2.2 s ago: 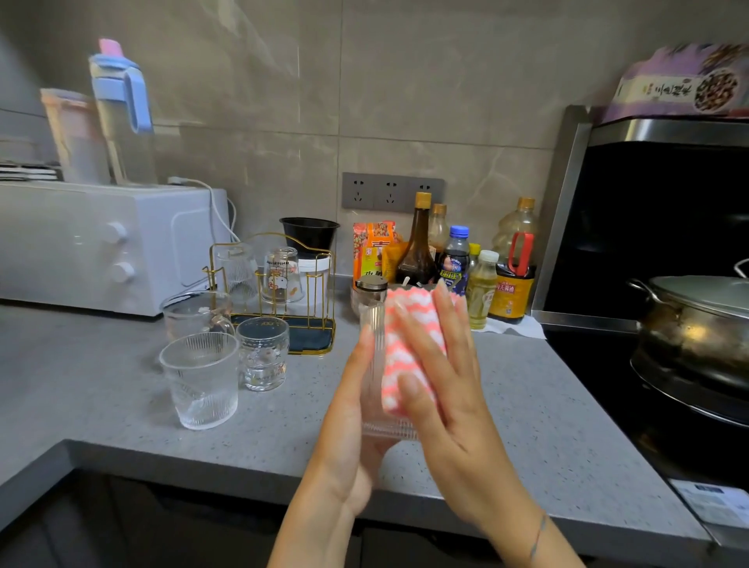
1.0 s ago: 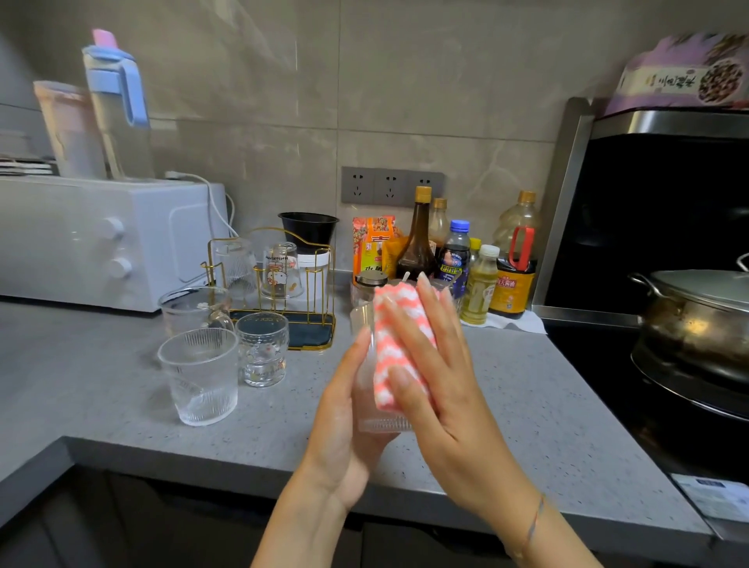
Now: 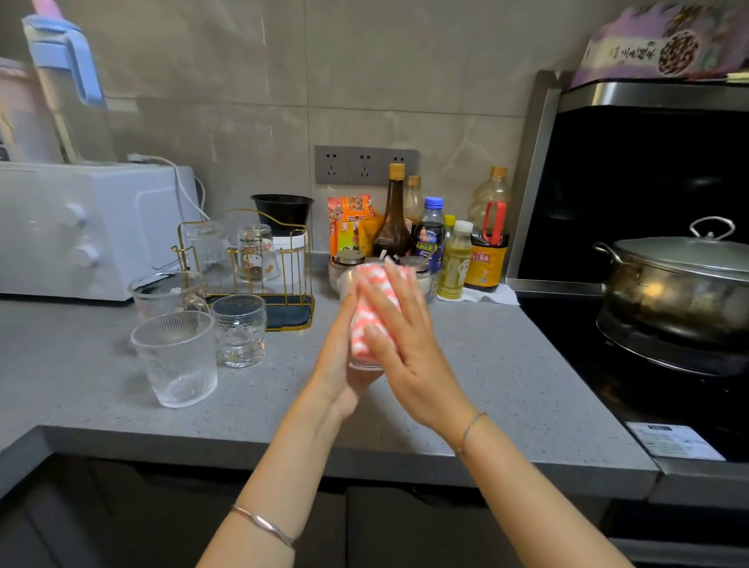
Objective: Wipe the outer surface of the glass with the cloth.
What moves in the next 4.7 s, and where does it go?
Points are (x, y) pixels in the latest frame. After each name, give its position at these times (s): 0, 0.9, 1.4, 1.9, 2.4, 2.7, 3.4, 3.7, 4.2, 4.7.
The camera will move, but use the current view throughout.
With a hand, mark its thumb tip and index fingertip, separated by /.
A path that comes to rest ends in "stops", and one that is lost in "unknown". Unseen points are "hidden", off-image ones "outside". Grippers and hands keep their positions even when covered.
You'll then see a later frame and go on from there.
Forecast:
tall ribbed clear glass: (371, 320) (362, 311) (375, 342) (375, 351) (384, 364) (390, 351) (355, 341) (369, 348) (389, 342) (386, 352)
pink and white striped cloth: (377, 313) (394, 340) (428, 268) (390, 328) (391, 357) (391, 349) (407, 342) (385, 346) (393, 339) (394, 349)
left hand: (361, 283)/(393, 290) (367, 295)/(402, 300) (382, 339)/(389, 332) (383, 348)/(395, 344) (348, 309)/(394, 347) (350, 311)/(379, 329) (316, 320)/(334, 322) (329, 322)/(342, 323) (360, 315)/(383, 334) (369, 338)/(364, 331)
right hand: (370, 318)/(363, 271) (363, 372)/(385, 296) (431, 232)/(406, 253) (386, 284)/(398, 326) (396, 385)/(374, 365) (380, 389)/(365, 351) (400, 361)/(388, 333) (376, 381)/(361, 341) (376, 352)/(366, 342) (387, 362)/(370, 344)

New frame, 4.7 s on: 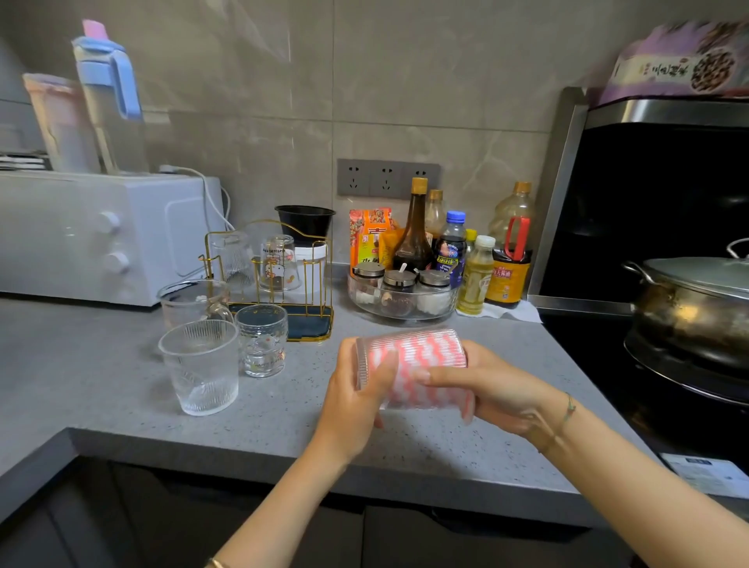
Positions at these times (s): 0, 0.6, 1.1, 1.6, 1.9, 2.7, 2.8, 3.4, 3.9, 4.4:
tall ribbed clear glass: (412, 370) (408, 360) (411, 366) (412, 357) (408, 365) (410, 353) (409, 353) (414, 361) (402, 354) (414, 352)
pink and white striped cloth: (421, 368) (409, 365) (419, 366) (417, 357) (417, 361) (413, 354) (412, 354) (420, 358) (411, 363) (418, 346)
left hand: (396, 356)/(388, 347) (374, 324)/(411, 366) (393, 335)/(388, 329) (377, 318)/(413, 352) (382, 322)/(387, 335) (367, 320)/(395, 351) (363, 320)/(388, 350) (388, 343)/(387, 317) (380, 316)/(376, 328) (396, 346)/(386, 305)
right hand: (415, 381)/(396, 362) (394, 392)/(381, 367) (405, 375)/(389, 348) (398, 372)/(397, 353) (398, 389)/(387, 363) (390, 372)/(389, 349) (387, 372)/(389, 348) (405, 361)/(389, 345) (389, 398)/(380, 366) (405, 365)/(399, 336)

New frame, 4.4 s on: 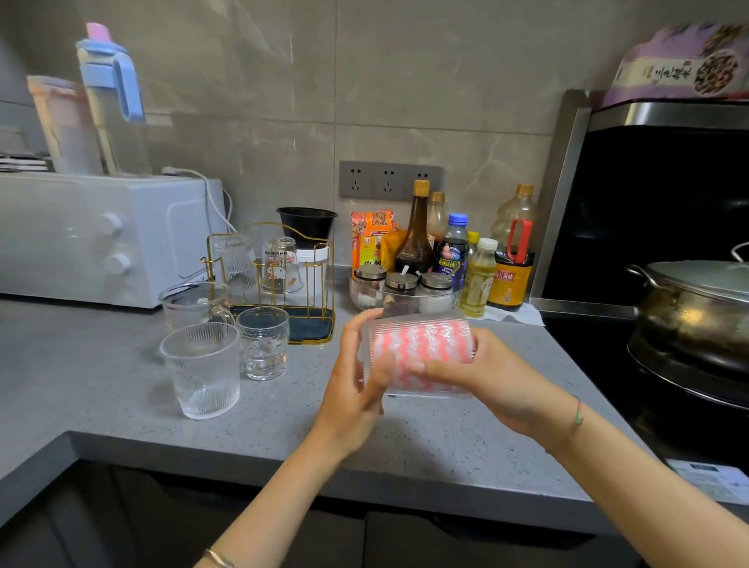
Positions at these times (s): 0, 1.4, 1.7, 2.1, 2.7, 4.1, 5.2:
tall ribbed clear glass: (417, 356) (407, 358) (407, 362) (411, 349) (407, 354) (394, 401) (389, 350)
pink and white striped cloth: (421, 350) (410, 361) (414, 358) (421, 350) (416, 360) (438, 365) (404, 336)
left hand: (399, 350)/(388, 308) (364, 319)/(383, 343) (389, 347)/(377, 322) (384, 321)/(389, 335) (397, 340)/(379, 321) (415, 357)/(428, 366) (370, 306)/(424, 341)
right hand: (408, 370)/(401, 341) (383, 397)/(384, 362) (395, 397)/(374, 352) (397, 378)/(393, 353) (407, 402)/(384, 353) (427, 388)/(404, 361) (407, 379)/(395, 330)

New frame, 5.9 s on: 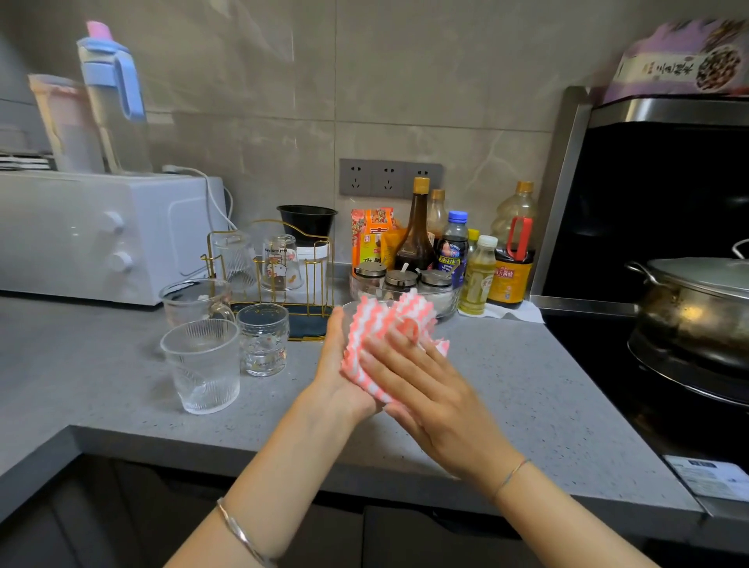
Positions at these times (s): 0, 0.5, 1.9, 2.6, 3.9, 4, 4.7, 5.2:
tall ribbed clear glass: (374, 345) (375, 352) (407, 345) (422, 333) (404, 326) (407, 330) (398, 335) (411, 318)
pink and white striped cloth: (389, 340) (444, 360) (434, 323) (455, 313) (440, 325) (440, 328) (433, 331) (446, 305)
left hand: (352, 298)/(403, 331) (371, 307)/(391, 330) (445, 384)/(394, 323) (473, 378)/(427, 315) (397, 331)/(432, 316) (404, 332)/(434, 318) (392, 337)/(431, 333) (452, 357)/(421, 318)
right hand: (380, 390)/(368, 343) (462, 305)/(460, 358) (406, 272)/(415, 318) (435, 259)/(449, 308) (445, 241)/(456, 305) (442, 240)/(450, 304) (426, 251)/(442, 305) (436, 240)/(451, 294)

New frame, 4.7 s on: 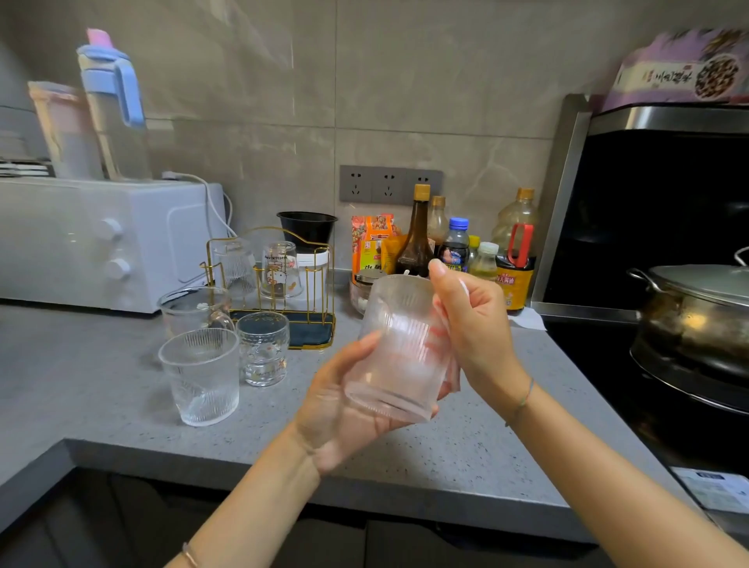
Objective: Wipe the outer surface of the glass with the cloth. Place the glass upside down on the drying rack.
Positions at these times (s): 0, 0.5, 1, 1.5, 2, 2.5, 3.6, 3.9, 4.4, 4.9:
tall ribbed clear glass: (403, 348) (416, 329) (407, 330) (405, 336) (408, 324) (399, 330) (359, 346) (347, 285) (345, 196) (326, 226)
pink and white striped cloth: (438, 343) (451, 316) (447, 326) (444, 315) (449, 313) (444, 324) (416, 398) stops
left hand: (398, 351)/(436, 345) (458, 370)/(425, 329) (390, 324)/(433, 331) (415, 338)/(412, 316) (409, 311)/(416, 305) (381, 305)/(423, 323) (337, 313)/(391, 339) (310, 269)/(366, 320) (294, 228)/(284, 211) (286, 237)/(286, 220)
right hand: (431, 262)/(448, 317) (441, 250)/(457, 306) (445, 250)/(451, 305) (431, 248)/(447, 303) (442, 238)/(450, 294) (441, 239)/(439, 304) (356, 397)/(363, 306) (343, 317)/(353, 248) (350, 187)/(356, 169) (325, 212)/(335, 201)

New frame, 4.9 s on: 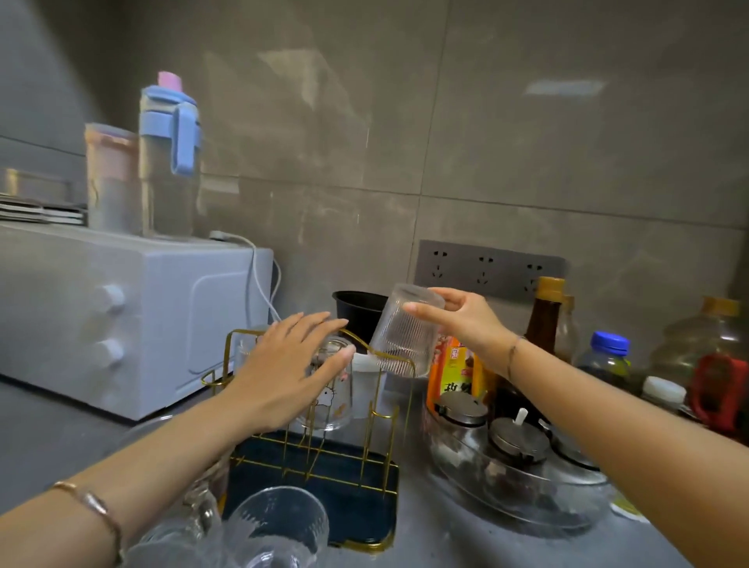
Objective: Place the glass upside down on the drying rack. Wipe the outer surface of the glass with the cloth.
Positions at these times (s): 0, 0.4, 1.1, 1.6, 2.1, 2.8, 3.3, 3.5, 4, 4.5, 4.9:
tall ribbed clear glass: (407, 330) (392, 379) (383, 394) stops
wide ribbed clear glass: (158, 557) (158, 557) (158, 557) (158, 557) (158, 557) outside outside outside outside outside outside
left hand: (346, 349)/(348, 313) (344, 350)/(347, 314) (343, 353)/(346, 314) (346, 372)/(342, 312) outside/(211, 422) outside outside outside outside outside outside
right hand: (407, 307)/(419, 288) (394, 360)/(401, 338) (382, 377)/(389, 348) (421, 337)/(425, 317) outside/(278, 480) outside outside outside outside outside outside

